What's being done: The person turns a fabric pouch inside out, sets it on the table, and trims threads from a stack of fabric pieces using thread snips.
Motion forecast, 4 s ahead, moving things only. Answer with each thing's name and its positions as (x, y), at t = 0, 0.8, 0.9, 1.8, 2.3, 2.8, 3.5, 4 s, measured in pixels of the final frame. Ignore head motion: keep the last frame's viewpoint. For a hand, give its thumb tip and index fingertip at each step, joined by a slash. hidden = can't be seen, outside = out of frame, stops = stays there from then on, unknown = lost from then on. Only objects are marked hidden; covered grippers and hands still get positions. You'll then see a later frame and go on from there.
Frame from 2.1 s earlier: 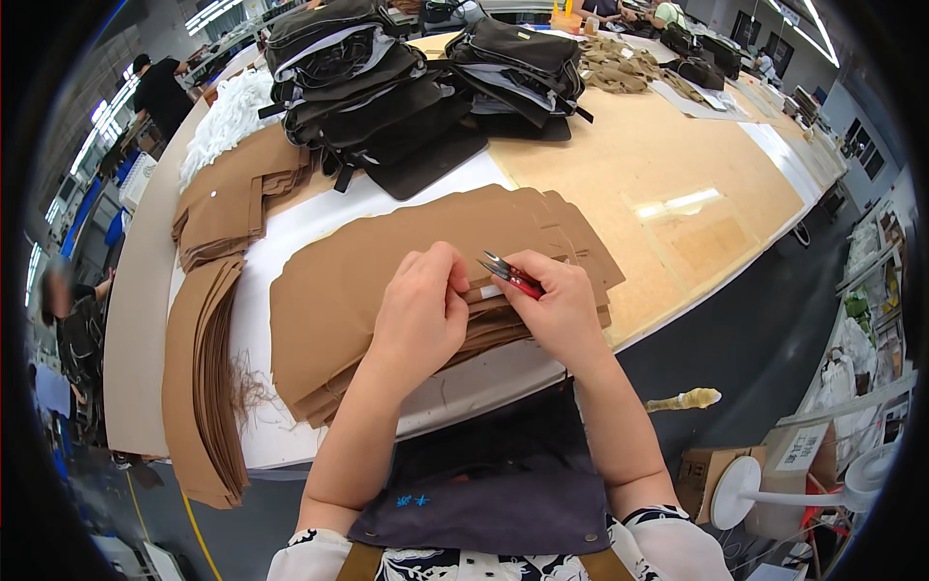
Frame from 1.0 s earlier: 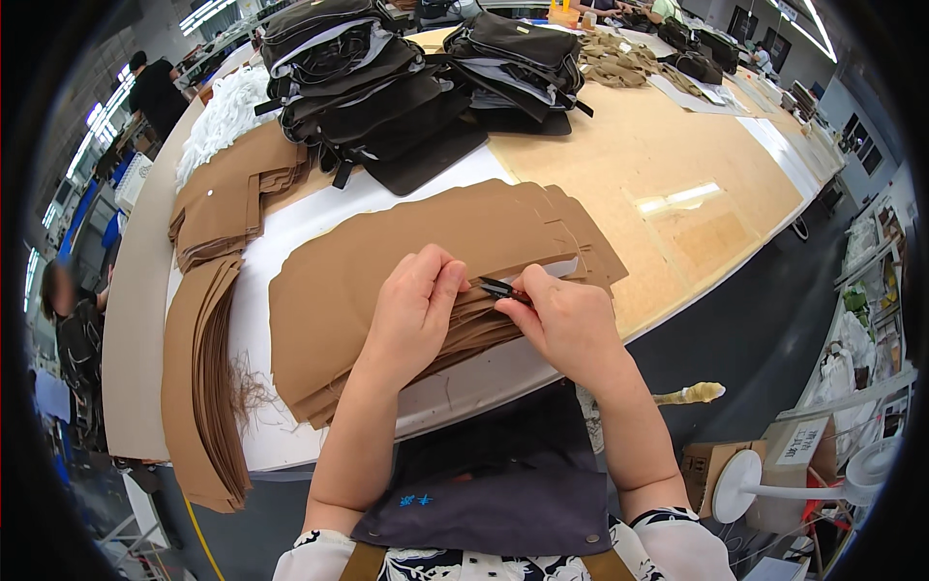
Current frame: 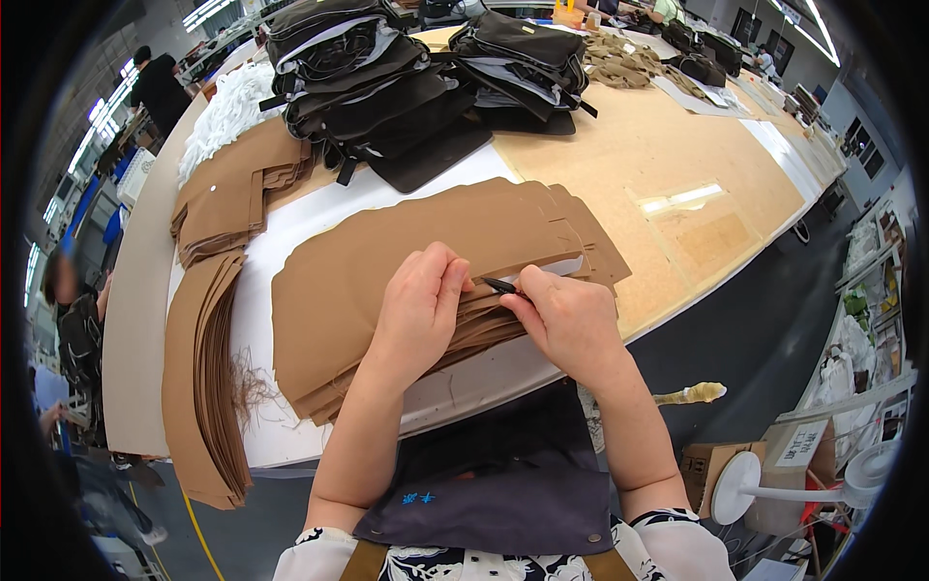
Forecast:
red and black thread snips: (504, 288) (518, 262) (520, 260) (555, 257) (391, 359) (391, 359) (387, 362) (395, 350)
brown fabric panel: (421, 241) (389, 279) (390, 278) (371, 281) (367, 288) stops
left hand: (460, 261)/(456, 280) (257, 381)/(255, 385) (274, 384)/(263, 369) (334, 372)/(331, 364) (363, 374)/(351, 369) (362, 372)/(354, 373) stops
right hand: (503, 300)/(531, 296) (519, 278)/(507, 247) (519, 274)/(511, 248) (522, 271)/(536, 237) (405, 371)/(385, 339) (403, 373)/(388, 343) (405, 373)/(391, 351) (405, 367)/(390, 340)

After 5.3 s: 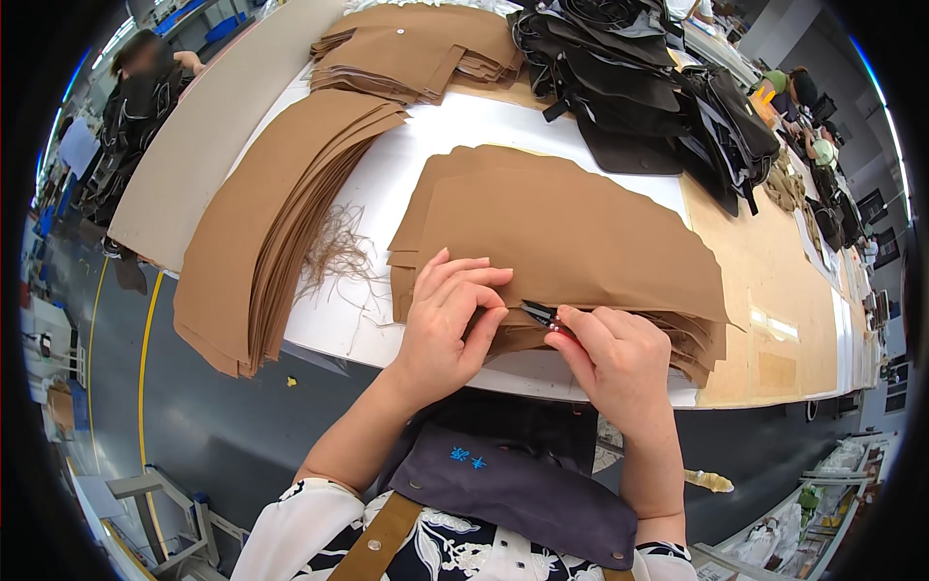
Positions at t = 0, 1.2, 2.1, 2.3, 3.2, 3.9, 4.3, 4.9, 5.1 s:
red and black thread snips: (546, 315) (588, 284) (561, 270) (563, 269) (555, 267) stops
brown fabric panel: (563, 235) (569, 222) stops
left hand: (497, 311)/(496, 307) (456, 259)/(464, 256) (509, 279)/(497, 273) (505, 277)/(496, 276) (505, 276)/(503, 264) (505, 272)/(503, 265) (502, 265)/(499, 264) (505, 273)/(499, 262) (499, 268)/(497, 264)
right hand: (553, 339)/(569, 317) (604, 291)/(613, 284) (558, 290)/(579, 267) (557, 290)/(580, 268) (550, 287)/(572, 269) stops

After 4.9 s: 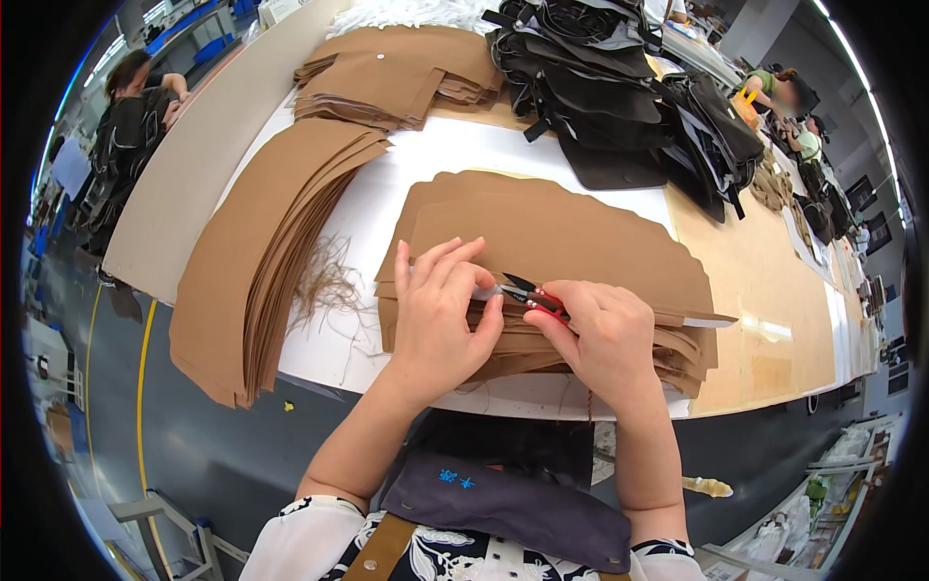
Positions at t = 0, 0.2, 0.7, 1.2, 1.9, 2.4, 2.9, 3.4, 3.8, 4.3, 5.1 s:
red and black thread snips: (536, 298) (536, 298) (542, 297) (534, 297) (622, 280) (617, 103) (313, 126) (373, 167) (547, 294) (493, 299) (489, 299)
brown fabric panel: (549, 244) (549, 244) (549, 245) (550, 244) (542, 232) (545, 152) (237, 158) (265, 245) (243, 242) stops
left hand: (491, 300)/(484, 289) (484, 294)/(482, 291) (485, 294)/(481, 295) (487, 296)/(483, 296) (345, 303)/(349, 285) (385, 154)/(393, 142) (159, 299)/(143, 257) (194, 382)/(183, 358) (403, 311)/(407, 288) (443, 293)/(445, 279) (443, 290)/(445, 281)
right hand: (530, 317)/(553, 296) (532, 318)/(554, 297) (539, 313)/(559, 298) (539, 315)/(555, 305) (636, 297)/(638, 282) (631, 115)/(637, 106) (303, 130)/(304, 105) (344, 183)/(337, 175) (549, 315)/(559, 288) (503, 319)/(513, 294) (496, 318)/(507, 296)

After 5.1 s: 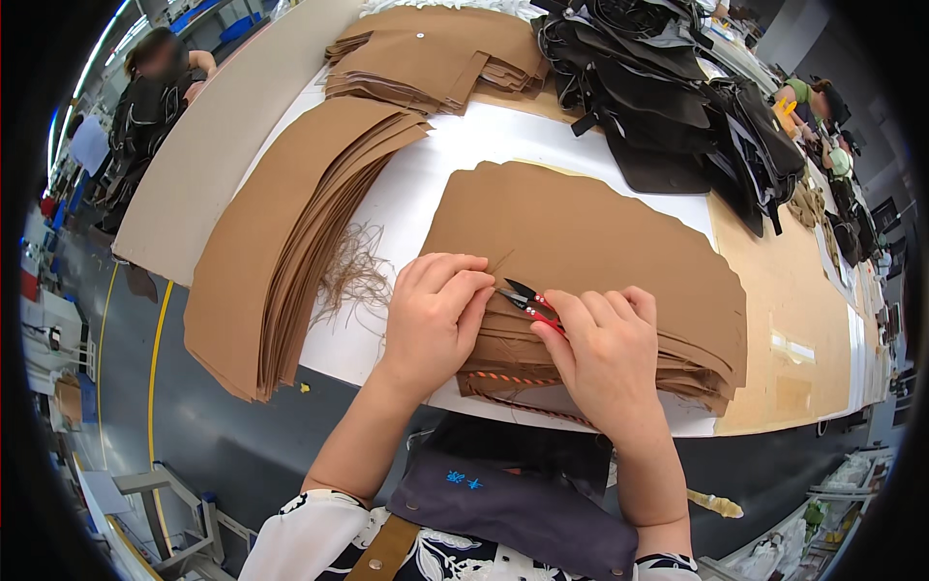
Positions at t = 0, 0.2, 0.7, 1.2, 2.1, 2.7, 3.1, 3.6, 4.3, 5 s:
red and black thread snips: (533, 304) (532, 302) (527, 303) (572, 291) (576, 304) (554, 316) (549, 315) (548, 312) (651, 380) (692, 375)
brown fabric panel: (581, 241) (580, 240) (581, 241) (581, 239) (590, 243) (588, 245) (588, 244) (587, 244) (611, 269) (675, 282)
left hand: (483, 289)/(486, 281) (482, 291)/(485, 284) (482, 292)/(484, 285) (434, 282)/(426, 264) (486, 281)/(493, 273) (495, 290)/(504, 285) (489, 293)/(497, 294) (490, 296)/(498, 299) (358, 281)/(356, 278) (650, 342)/(664, 333)
right hand: (539, 324)/(552, 302) (540, 322)/(553, 298) (542, 322)/(551, 304) (575, 306)/(590, 286) (582, 322)/(599, 308) (557, 338)/(583, 320) (556, 337)/(580, 320) (554, 333)/(577, 319) (640, 398)/(669, 376) (682, 392)/(702, 383)

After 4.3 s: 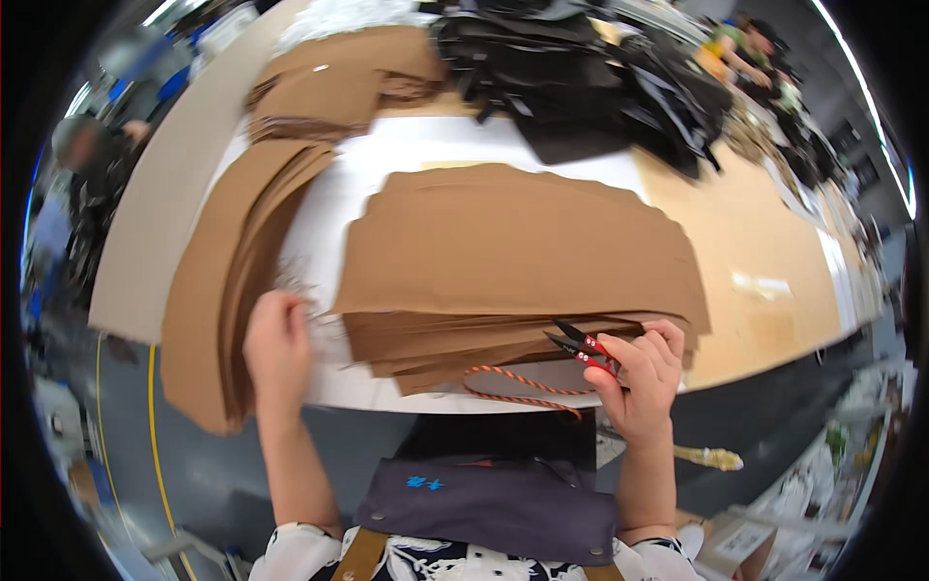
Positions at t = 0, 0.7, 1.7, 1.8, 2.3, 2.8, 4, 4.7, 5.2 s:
red and black thread snips: (584, 347) (632, 334) (638, 338) (642, 337) (678, 269) (689, 256) (662, 334) (633, 328) (632, 329)
brown fabric panel: (515, 247) (583, 243) (583, 241) (584, 240) (595, 214) (601, 212) (594, 241) stops
left hand: (295, 310)/(293, 308) (571, 310)/(582, 297) (575, 306)/(582, 300) (576, 297)/(581, 294) (566, 240)/(561, 241) (574, 238)/(576, 235) (613, 311)/(620, 305) (595, 306)/(593, 304) (592, 311)/(591, 309)
right hand: (576, 368)/(602, 340) (626, 354)/(647, 340) (635, 356)/(652, 346) (637, 356)/(652, 346) (662, 293)/(666, 285) (672, 244)/(679, 235) (665, 346)/(675, 315) (639, 349)/(648, 319) (638, 349)/(643, 324)

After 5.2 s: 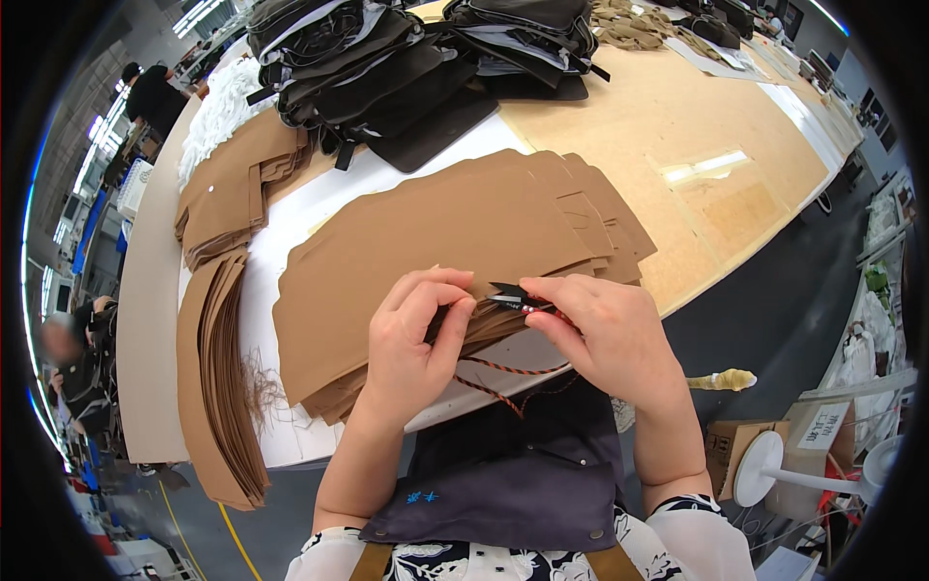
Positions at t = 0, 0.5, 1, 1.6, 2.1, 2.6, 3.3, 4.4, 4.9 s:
red and black thread snips: (518, 299) (512, 300) (551, 260) (497, 203) (517, 263) (511, 265) (498, 267) (520, 245) (514, 229)
brown fabric panel: (433, 237) (432, 236) (437, 232) (416, 217) (411, 210) (412, 208) (412, 215) (406, 243) (374, 275)
left hand: (466, 300)/(462, 299) (468, 304)/(465, 301) (463, 283)/(465, 281) (453, 246)/(448, 250) (450, 233)/(443, 235) (433, 230)/(424, 233) (439, 247)/(432, 248) (408, 308)/(402, 311) (266, 397)/(262, 401)
right hand: (533, 318)/(532, 288) (533, 316)/(531, 291) (556, 271)/(555, 250) (509, 208)/(523, 199) (515, 282)/(529, 258) (506, 284)/(518, 262) (499, 280)/(514, 269) (509, 272)/(521, 257) (515, 240)/(512, 225)

